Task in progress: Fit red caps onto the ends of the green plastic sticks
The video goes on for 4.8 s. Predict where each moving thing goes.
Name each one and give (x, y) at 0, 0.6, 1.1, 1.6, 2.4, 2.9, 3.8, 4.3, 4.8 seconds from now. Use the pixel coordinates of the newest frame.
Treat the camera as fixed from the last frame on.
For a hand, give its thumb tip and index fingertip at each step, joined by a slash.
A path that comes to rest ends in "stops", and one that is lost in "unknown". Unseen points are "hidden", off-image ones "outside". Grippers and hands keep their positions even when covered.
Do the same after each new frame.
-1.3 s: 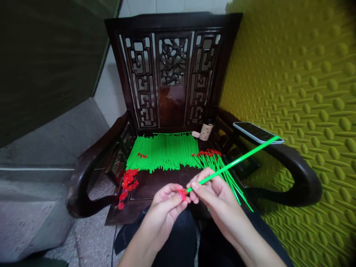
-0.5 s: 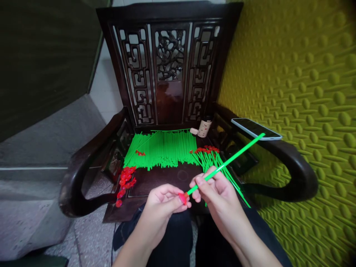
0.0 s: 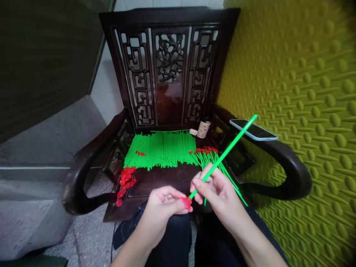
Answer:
green plastic stick: (224, 156) (234, 136) (254, 141) (228, 145) (232, 152) (191, 168) hidden hidden hidden
red plastic cap: (187, 202) (200, 161) (189, 170) (191, 175) (176, 168) (166, 145) hidden hidden hidden
left hand: (190, 201)/(185, 200) (200, 162)/(199, 164) (192, 168)/(188, 173) (192, 172)/(192, 173) (175, 167)/(174, 166) (161, 141)/(165, 151) (156, 164)/(159, 157) (157, 165)/(157, 160) (158, 167)/(158, 162)
right hand: (193, 178)/(200, 183) (212, 149)/(213, 146) (202, 159)/(212, 159) (206, 153)/(208, 157) (256, 143)/(245, 140) (215, 187)/(214, 190) (200, 170)/(203, 166) (187, 187)/(187, 178) (188, 193)/(186, 183)

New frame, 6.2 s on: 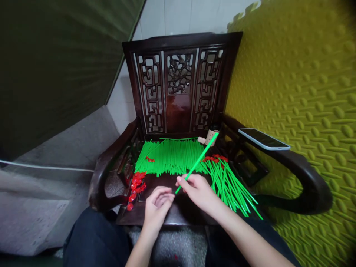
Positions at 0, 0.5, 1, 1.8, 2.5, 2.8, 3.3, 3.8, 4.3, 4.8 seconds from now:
green plastic stick: (197, 163) (205, 160) (216, 153) (224, 176) (219, 170) (226, 171) (237, 174) (240, 173) (223, 169) (238, 164)
red plastic cap: hidden hidden (156, 186) (173, 197) (176, 199) (176, 197) (180, 188) (180, 187) (184, 196) (186, 197)
left hand: (170, 195)/(170, 192) (142, 191)/(146, 189) (154, 187)/(156, 190) (174, 197)/(172, 193) (176, 198)/(173, 196) (177, 197)/(174, 194) (182, 192)/(180, 189) (182, 191)/(181, 190) (186, 194)/(180, 192) (189, 196)/(183, 194)
right hand: (177, 177)/(176, 187) (178, 180)/(176, 184) (185, 168)/(184, 178) (184, 190)/(191, 191) (183, 190)/(192, 192) (184, 187)/(191, 190) (188, 182)/(195, 187) (187, 183)/(195, 189) (192, 185)/(200, 186) (191, 189)/(203, 190)

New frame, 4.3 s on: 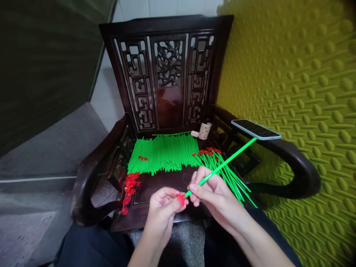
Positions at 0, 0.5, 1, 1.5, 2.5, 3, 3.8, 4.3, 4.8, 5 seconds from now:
green plastic stick: (221, 166) (238, 160) (221, 154) (239, 171) (245, 182) (257, 204) (247, 214) (216, 216) (179, 214) (190, 222)
red plastic cap: (181, 198) (184, 198) (181, 172) (181, 169) (180, 164) (176, 169) (176, 174) (175, 167) (180, 162) (178, 156)
left hand: (183, 196)/(177, 193) (186, 197)/(180, 195) (182, 171)/(179, 168) (183, 167)/(182, 164) (181, 165)/(179, 163) (177, 166)/(179, 159) (180, 172)/(175, 175) (177, 165)/(178, 167) (177, 164)/(182, 161) (180, 163)/(179, 154)
right hand: (190, 187)/(198, 186) (189, 192)/(201, 190) (193, 162)/(197, 163) (196, 170)/(201, 170) (195, 170)/(200, 173) (198, 183)/(200, 184) (198, 187)/(198, 196) (193, 192)/(185, 194) (184, 190)/(175, 187) (189, 191)/(176, 184)

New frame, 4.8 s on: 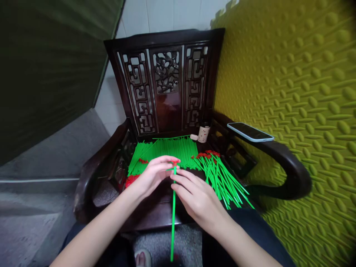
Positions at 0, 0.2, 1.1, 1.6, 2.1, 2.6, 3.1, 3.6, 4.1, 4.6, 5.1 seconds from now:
green plastic stick: (174, 212) (183, 220) hidden hidden hidden hidden hidden hidden hidden hidden hidden
green plastic stick: hidden hidden hidden hidden hidden hidden hidden (150, 182) (151, 184) (152, 207) outside
red plastic cap: hidden hidden hidden hidden hidden hidden (142, 189) (143, 204) (139, 205) (137, 205) (155, 227)
left hand: (172, 165)/(177, 161) (175, 164)/(174, 155) (138, 188)/(142, 188) (138, 191)/(142, 192) (140, 194)/(145, 193) (145, 187)/(142, 181) (141, 189)/(145, 187) (143, 205)/(143, 200) (140, 205)/(138, 202) (136, 207)/(134, 202) (152, 231)/(153, 225)
right hand: (178, 190)/(171, 187) (183, 190)/(171, 184) (212, 165)/(213, 162) (214, 170)/(216, 166) (203, 174)/(203, 172) (171, 191)/(171, 186) (149, 189)/(148, 182) (145, 203)/(146, 197) (149, 193)/(151, 189) (149, 229)/(149, 225) (168, 245)/(173, 250)

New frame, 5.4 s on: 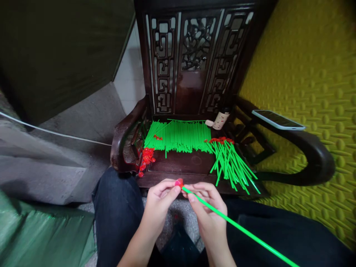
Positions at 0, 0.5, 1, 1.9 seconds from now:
green plastic stick: (236, 225) (266, 228) (259, 225) (271, 230)
red plastic cap: (179, 183) (179, 189) (179, 188) (180, 192)
left hand: (180, 188)/(181, 187) (178, 192)/(181, 193) (175, 194)/(183, 191) (177, 200)/(184, 198)
right hand: (189, 194)/(193, 191) (190, 197)/(193, 201) (191, 194)/(194, 199) (193, 199)/(196, 205)

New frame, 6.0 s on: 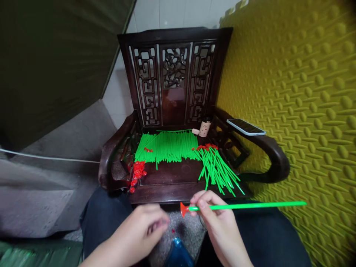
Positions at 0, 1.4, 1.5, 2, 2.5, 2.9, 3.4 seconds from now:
green plastic stick: (248, 205) (214, 237) (213, 237) (208, 240) (223, 243) (222, 243) (220, 224)
red plastic cap: (184, 209) (172, 202) (172, 201) (170, 203) (171, 209) (168, 205) (166, 207)
right hand: (197, 198)/(197, 207) (178, 212)/(186, 225) (178, 211)/(184, 222) (179, 222)/(184, 226) (177, 218)/(186, 229) (175, 217)/(180, 221) (176, 211)/(179, 211)

